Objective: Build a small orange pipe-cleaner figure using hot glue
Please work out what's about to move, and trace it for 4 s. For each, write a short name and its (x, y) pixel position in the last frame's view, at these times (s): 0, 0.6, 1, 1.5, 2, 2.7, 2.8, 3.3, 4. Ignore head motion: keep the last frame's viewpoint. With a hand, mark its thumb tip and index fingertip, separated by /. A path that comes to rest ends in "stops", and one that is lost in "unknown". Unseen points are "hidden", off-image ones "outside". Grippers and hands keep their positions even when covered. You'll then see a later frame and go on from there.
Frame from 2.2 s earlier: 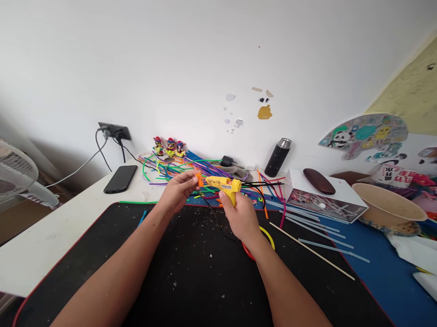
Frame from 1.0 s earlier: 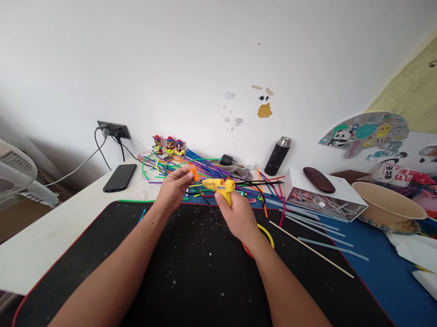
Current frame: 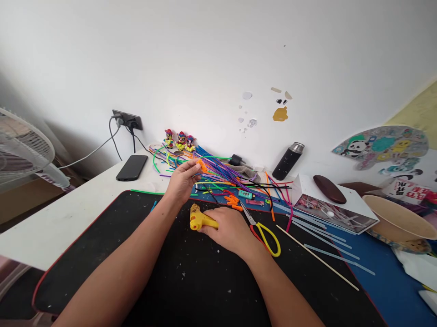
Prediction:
yellow hot glue gun: (200, 220) (198, 231) stops
orange pipe-cleaner piece: (202, 165) (206, 169) (212, 174) (215, 177) (218, 181) (227, 191) stops
left hand: (202, 165)/(198, 162) (207, 168)/(205, 165) (215, 174)/(213, 171) (217, 176)/(214, 173) (222, 181)/(218, 178) (230, 192)/(228, 187) (230, 193)/(228, 188) stops
right hand: (199, 228)/(204, 223) (216, 208)/(215, 208) (239, 205)/(237, 206) (239, 208)/(238, 208) (228, 197)/(231, 199) (230, 192)/(231, 196) stops

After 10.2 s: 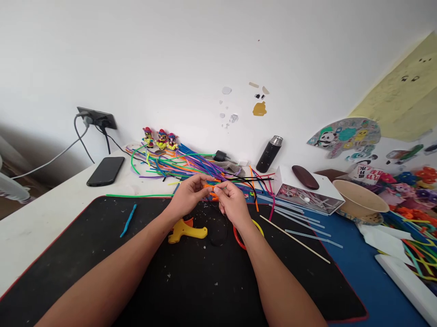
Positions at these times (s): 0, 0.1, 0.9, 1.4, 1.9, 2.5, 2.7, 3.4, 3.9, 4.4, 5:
orange pipe-cleaner piece: (210, 187) (210, 187) (207, 180) (208, 180) (208, 181) (210, 182) (210, 182) (211, 184) (210, 184) (209, 183) (201, 175)
small orange pipe-cleaner piece: (212, 188) (213, 188) (211, 183) (213, 185) (213, 186) (214, 187) (214, 188) (215, 191) (214, 190) (213, 189) (204, 180)
left hand: (216, 189)/(214, 182) (216, 188)/(214, 182) (211, 183)/(209, 181) (212, 184)/(211, 183) (213, 185)/(210, 184) (215, 186)/(213, 184) (215, 186)/(213, 184) (217, 189)/(213, 187) (216, 188)/(213, 187) (214, 186)/(211, 186) (207, 177)/(203, 178)

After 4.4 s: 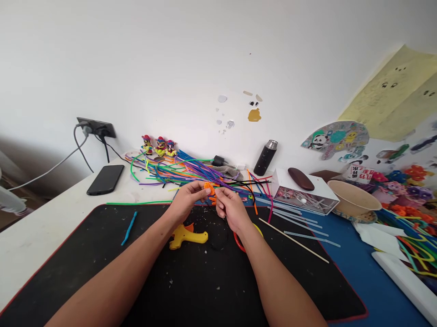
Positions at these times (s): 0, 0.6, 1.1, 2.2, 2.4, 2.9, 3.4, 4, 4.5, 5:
orange pipe-cleaner piece: (208, 187) (200, 180) (212, 190) (213, 195) stops
small orange pipe-cleaner piece: (212, 193) (204, 185) (215, 189) (217, 196) stops
left hand: (213, 190)/(211, 190) (206, 182)/(203, 183) (218, 195)/(211, 188) (208, 185)/(199, 192) (206, 185)/(198, 192) (211, 190)/(203, 194) (203, 182)/(197, 193) (199, 182)/(191, 194) (205, 191)/(205, 187) (200, 181)/(201, 185)

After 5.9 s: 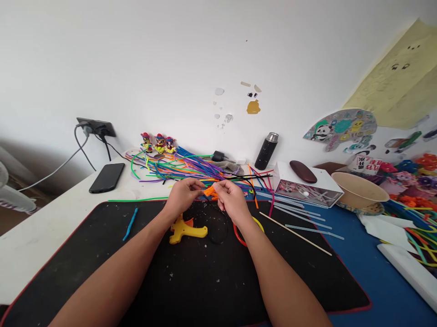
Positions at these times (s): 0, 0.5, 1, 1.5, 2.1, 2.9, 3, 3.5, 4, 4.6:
left hand: (205, 190)/(203, 188) (194, 175)/(196, 180) (203, 181)/(203, 181) (220, 200)/(218, 194) (213, 187)/(210, 188) (215, 189)/(211, 186) (214, 187)/(210, 186) (214, 188)/(209, 185) (214, 188)/(208, 187) (214, 187)/(207, 188)

